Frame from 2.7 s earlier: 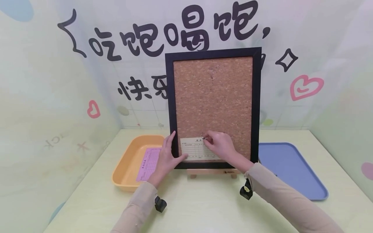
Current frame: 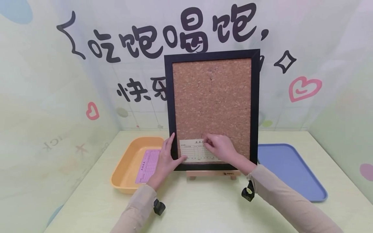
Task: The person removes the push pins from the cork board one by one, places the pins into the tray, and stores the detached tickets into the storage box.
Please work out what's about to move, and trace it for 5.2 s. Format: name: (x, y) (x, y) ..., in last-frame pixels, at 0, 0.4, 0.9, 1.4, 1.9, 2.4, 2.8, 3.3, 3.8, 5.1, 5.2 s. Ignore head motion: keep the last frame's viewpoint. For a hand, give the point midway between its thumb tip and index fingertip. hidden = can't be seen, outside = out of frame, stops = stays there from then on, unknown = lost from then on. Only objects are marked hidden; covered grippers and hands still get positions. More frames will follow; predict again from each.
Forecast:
beige paper ticket: (202, 151) (202, 151) (202, 151) (202, 151) (202, 151) (202, 151) (203, 151) (203, 151) (203, 152) (148, 152) (145, 153)
small dark push pin: (204, 141) hidden hidden hidden hidden hidden hidden hidden hidden (252, 158) (255, 159)
left hand: (176, 144) (176, 144) (173, 145) (173, 142) (179, 140) (181, 144) (181, 146) (179, 147) (181, 149) (124, 158) (122, 159)
right hand: (200, 143) (206, 145) (211, 148) (211, 148) (211, 149) (211, 149) (211, 148) (210, 148) (210, 148) (247, 159) (249, 160)

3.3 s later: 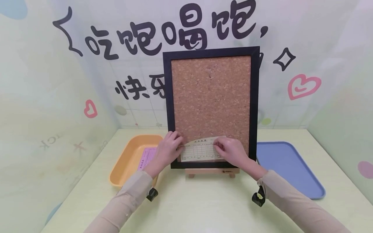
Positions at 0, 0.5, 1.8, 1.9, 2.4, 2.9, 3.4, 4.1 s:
beige paper ticket: (202, 150) (202, 150) (147, 151) (144, 151) (140, 155) (144, 157) (147, 160) (147, 164)
small dark push pin: hidden hidden (251, 156) (254, 157) (270, 167) (270, 173) stops
left hand: (178, 145) (180, 147) (123, 156) (121, 157) (120, 163) (127, 166) (133, 164) (135, 168)
right hand: (209, 146) (209, 146) (245, 157) (248, 158) (263, 167) (264, 174) (264, 177) (266, 178)

